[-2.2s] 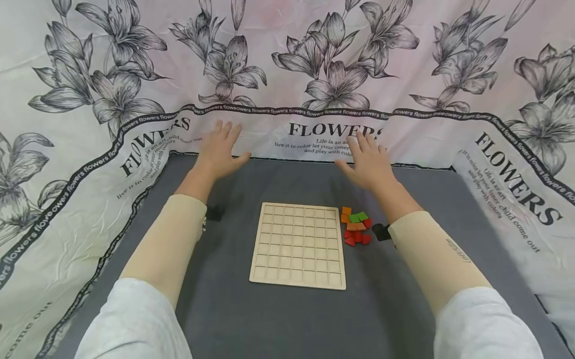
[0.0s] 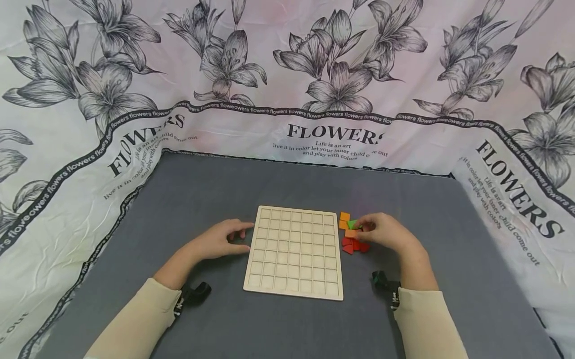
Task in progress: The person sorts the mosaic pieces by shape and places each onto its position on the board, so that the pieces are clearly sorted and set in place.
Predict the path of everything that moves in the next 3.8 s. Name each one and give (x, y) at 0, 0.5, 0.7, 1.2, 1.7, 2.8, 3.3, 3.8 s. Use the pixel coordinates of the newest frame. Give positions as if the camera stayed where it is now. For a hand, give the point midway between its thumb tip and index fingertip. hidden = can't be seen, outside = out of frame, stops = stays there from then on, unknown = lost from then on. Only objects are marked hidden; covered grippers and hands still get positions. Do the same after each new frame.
peach square tile: (349, 233) (350, 232) (351, 226) (347, 212) (328, 214) (280, 219) (272, 227) (272, 233)
right hand: (356, 231) (357, 233) (358, 227) (355, 215) (335, 215) (288, 220) (279, 227) (279, 232)

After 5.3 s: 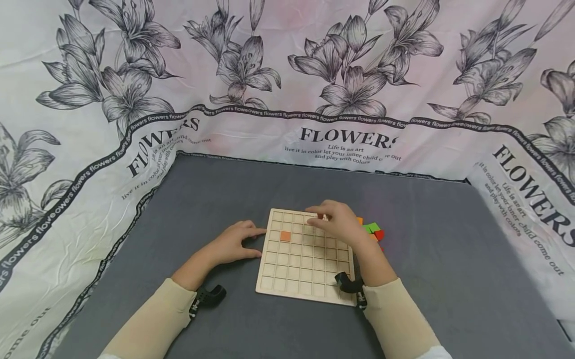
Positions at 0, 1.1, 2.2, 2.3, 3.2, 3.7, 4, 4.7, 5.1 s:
orange square tile: (360, 220) (360, 220) (359, 219) (359, 219) (347, 204) (315, 213) (300, 222) (296, 236) (296, 238)
right hand: (311, 216) (369, 207) (363, 219) (364, 219) (353, 206) (321, 216) (307, 224) (301, 237) (302, 240)

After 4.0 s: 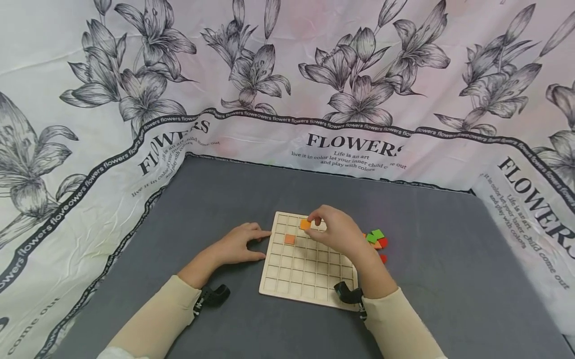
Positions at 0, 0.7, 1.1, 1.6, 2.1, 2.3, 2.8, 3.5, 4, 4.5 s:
orange square tile: (305, 225) (300, 239) stops
green square tile: (371, 238) (371, 238) (371, 238) (371, 238) (371, 238) (371, 238) (371, 238) (371, 237) (369, 231) (335, 228)
right hand: (312, 227) (306, 240) (306, 243) (307, 242) (326, 224) (338, 217) (364, 213) (376, 240) (373, 234) (343, 230)

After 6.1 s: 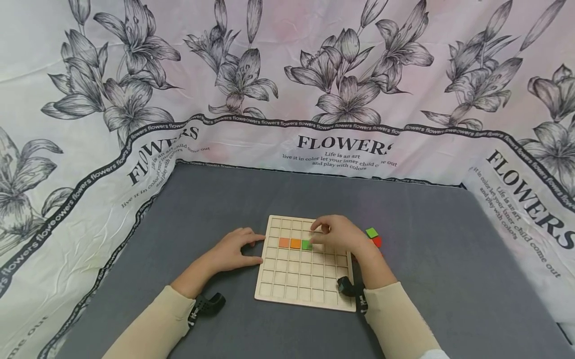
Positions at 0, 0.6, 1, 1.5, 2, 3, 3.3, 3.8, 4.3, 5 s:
green square tile: (372, 232) (372, 232) (372, 232) (372, 232) (370, 229) (368, 213) (351, 212) (329, 222) (319, 236) (318, 245)
right hand: (314, 235) (350, 215) (369, 214) (377, 224) (375, 227) (374, 214) (358, 214) (334, 223) (325, 237) (323, 246)

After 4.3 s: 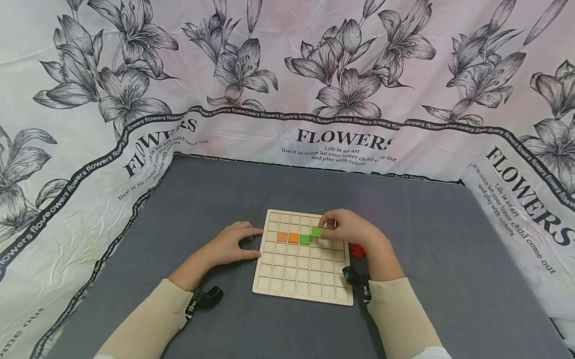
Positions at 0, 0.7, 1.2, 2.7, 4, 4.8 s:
orange square tile: hidden hidden hidden (353, 231) (351, 215) (332, 236)
right hand: (323, 233) (322, 241) (322, 241) (358, 228) (360, 217) (340, 237)

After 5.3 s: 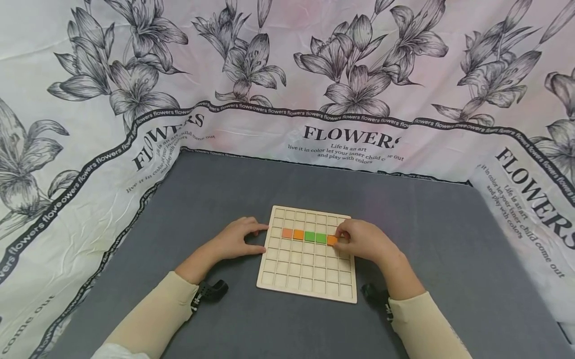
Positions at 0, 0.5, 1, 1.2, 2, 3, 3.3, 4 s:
peach square tile: hidden hidden hidden hidden (372, 236) (371, 229) (363, 228) (344, 241)
right hand: (341, 242) (339, 242) (347, 228) (354, 224) (376, 231) (377, 231) (369, 230) (349, 240)

